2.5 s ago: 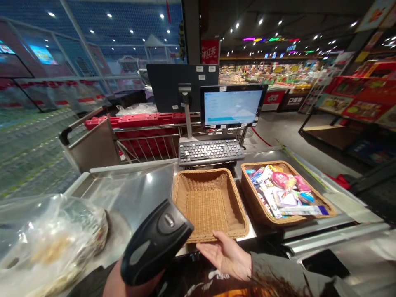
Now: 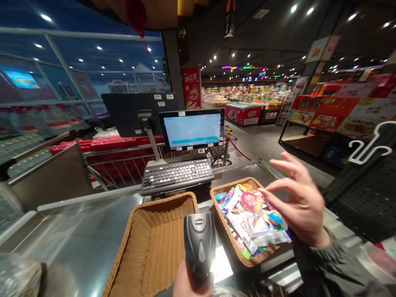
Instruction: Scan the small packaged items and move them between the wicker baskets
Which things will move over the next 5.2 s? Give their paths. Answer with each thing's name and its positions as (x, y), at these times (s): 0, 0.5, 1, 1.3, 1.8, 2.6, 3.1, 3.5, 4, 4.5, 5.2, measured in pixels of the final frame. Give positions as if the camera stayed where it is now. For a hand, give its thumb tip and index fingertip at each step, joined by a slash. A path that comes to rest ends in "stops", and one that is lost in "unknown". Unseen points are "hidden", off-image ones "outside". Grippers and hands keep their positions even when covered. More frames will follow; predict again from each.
black barcode scanner: hidden (198, 250) (205, 243) (225, 222) (293, 231) (310, 220) (281, 210) (234, 209) (219, 217) (216, 212) (208, 215)
yellow and red candy stick: hidden hidden hidden hidden hidden (241, 191) (241, 195) (204, 193) (190, 197) (178, 199) (173, 201)

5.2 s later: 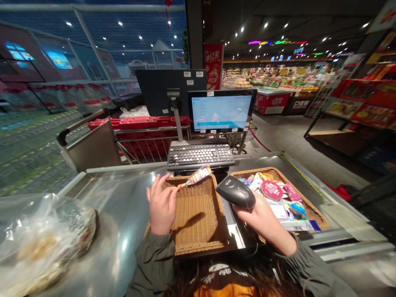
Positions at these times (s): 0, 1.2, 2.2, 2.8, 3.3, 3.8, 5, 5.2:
black barcode scanner: (236, 192) (244, 196) (325, 196) (319, 197) (274, 193) (236, 198) (217, 207) (227, 206)
yellow and red candy stick: (197, 177) (193, 208) stops
round pink-lidded snack cup: (272, 191) (272, 191) (274, 189) (272, 186) (244, 166) (206, 176) (195, 219) (190, 224)
left hand: (174, 189)/(178, 193) (183, 211)/(183, 211) (276, 202)/(268, 177) (273, 197)/(270, 177) (242, 178)/(242, 156) (206, 190)/(204, 167) (193, 231)/(197, 207) (202, 220)/(203, 201)
right hand: (237, 206)/(232, 198) (245, 209)/(243, 205) (318, 204)/(317, 197) (313, 205)/(312, 196) (272, 205)/(275, 182) (239, 212)/(233, 193) (223, 221)/(216, 206) (232, 219)/(226, 202)

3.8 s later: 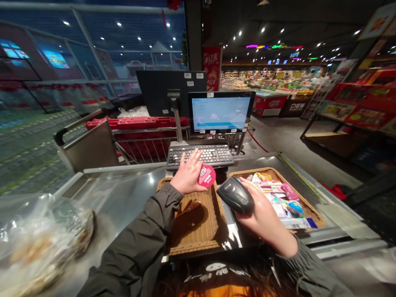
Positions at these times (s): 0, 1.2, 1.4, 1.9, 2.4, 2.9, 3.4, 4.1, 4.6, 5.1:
black barcode scanner: (236, 196) (217, 206) (227, 204) (299, 199) (303, 200) (303, 198) (283, 186) (247, 161) (240, 162) (229, 169)
round pink-lidded snack cup: (207, 176) (195, 219) (190, 224) stops
white and blue stick packet: hidden hidden hidden (257, 182) (265, 188) (262, 180) (251, 155) (223, 143) (216, 145) (201, 167)
left hand: (207, 189)/(204, 166) (193, 230)/(196, 207) (202, 219)/(202, 201) (245, 193)/(252, 191) (250, 204)/(254, 204) (246, 178)/(246, 175) (235, 158)/(233, 155) (210, 148)/(208, 146) (204, 150)/(202, 147) (190, 170)/(189, 169)
right hand: (239, 210)/(234, 191) (223, 219)/(216, 204) (232, 218)/(226, 201) (295, 208)/(302, 190) (301, 211)/(304, 190) (300, 209)/(305, 188) (283, 199)/(284, 176) (247, 174)/(245, 157) (240, 173)/(238, 159) (229, 180)/(227, 167)

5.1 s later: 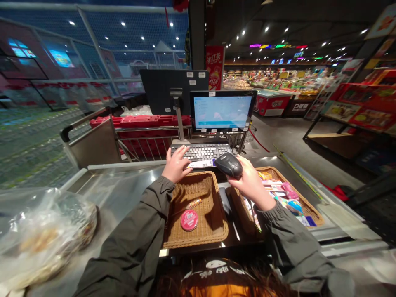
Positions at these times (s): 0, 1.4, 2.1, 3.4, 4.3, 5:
black barcode scanner: (229, 166) (261, 170) (290, 170) (246, 173) (231, 168) (226, 171)
white and blue stick packet: (201, 164) hidden (185, 200) stops
white and blue stick packet: hidden hidden (260, 176) (224, 146) (211, 146) (200, 171)
left hand: (191, 167)/(190, 166) (232, 193)/(230, 181) (250, 185)/(250, 181) (207, 155)/(207, 152) (199, 153)/(198, 151) (192, 176)/(191, 175)
right hand: (229, 177)/(227, 164) (257, 178)/(258, 171) (285, 179)/(288, 169) (246, 185)/(244, 166) (234, 181)/(230, 162) (228, 183)/(225, 167)

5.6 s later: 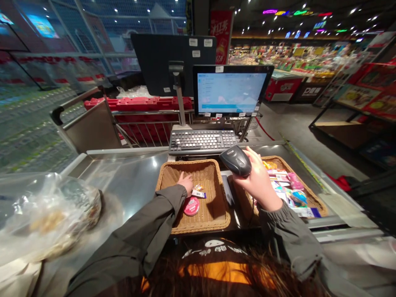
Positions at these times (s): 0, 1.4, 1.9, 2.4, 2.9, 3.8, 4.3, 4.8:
black barcode scanner: (236, 162) (317, 162) (300, 162) (266, 159) (252, 161) (232, 166) (222, 169) (236, 168)
yellow and red candy stick: hidden (261, 171) (255, 161) (232, 138) (218, 138) (201, 158) (196, 191) (198, 201)
left hand: (191, 193)/(192, 191) (247, 163)/(244, 169) (233, 156)/(231, 159) (204, 141)/(203, 144) (190, 142)/(191, 145) (180, 158)/(181, 163) (187, 184)/(185, 188) (187, 194)/(187, 193)
right hand: (235, 174)/(234, 156) (306, 172)/(320, 154) (294, 174)/(304, 156) (266, 173)/(264, 155) (252, 173)/(249, 156) (236, 180)/(229, 165) (226, 183)/(220, 170) (238, 180)/(235, 163)

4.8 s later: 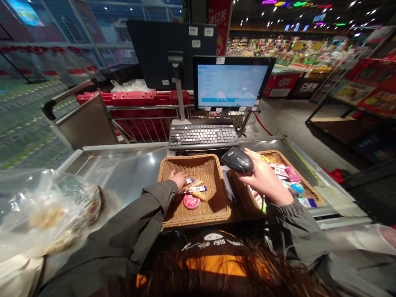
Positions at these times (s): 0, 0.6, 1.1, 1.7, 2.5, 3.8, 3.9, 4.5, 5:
black barcode scanner: (238, 161) (298, 154) (301, 152) (297, 154) (275, 146) (227, 149) (226, 151) (218, 160) (275, 146)
small blue candy pack: (256, 169) (256, 169) (256, 169) (257, 161) (255, 136) (206, 155) (205, 163) (202, 191) (207, 205)
left hand: (187, 188)/(188, 187) (253, 176)/(243, 165) (248, 176)/(246, 168) (249, 171)/(244, 166) (238, 143)/(239, 142) (198, 157)/(199, 156) (196, 163)/(198, 162) (196, 192)/(198, 187) (221, 185)/(221, 178)
right hand: (240, 173)/(236, 157) (292, 167)/(299, 147) (296, 165)/(303, 146) (292, 167)/(298, 148) (274, 159)/(273, 144) (230, 161)/(226, 150) (228, 163)/(225, 152) (221, 172)/(218, 160) (268, 156)/(268, 151)

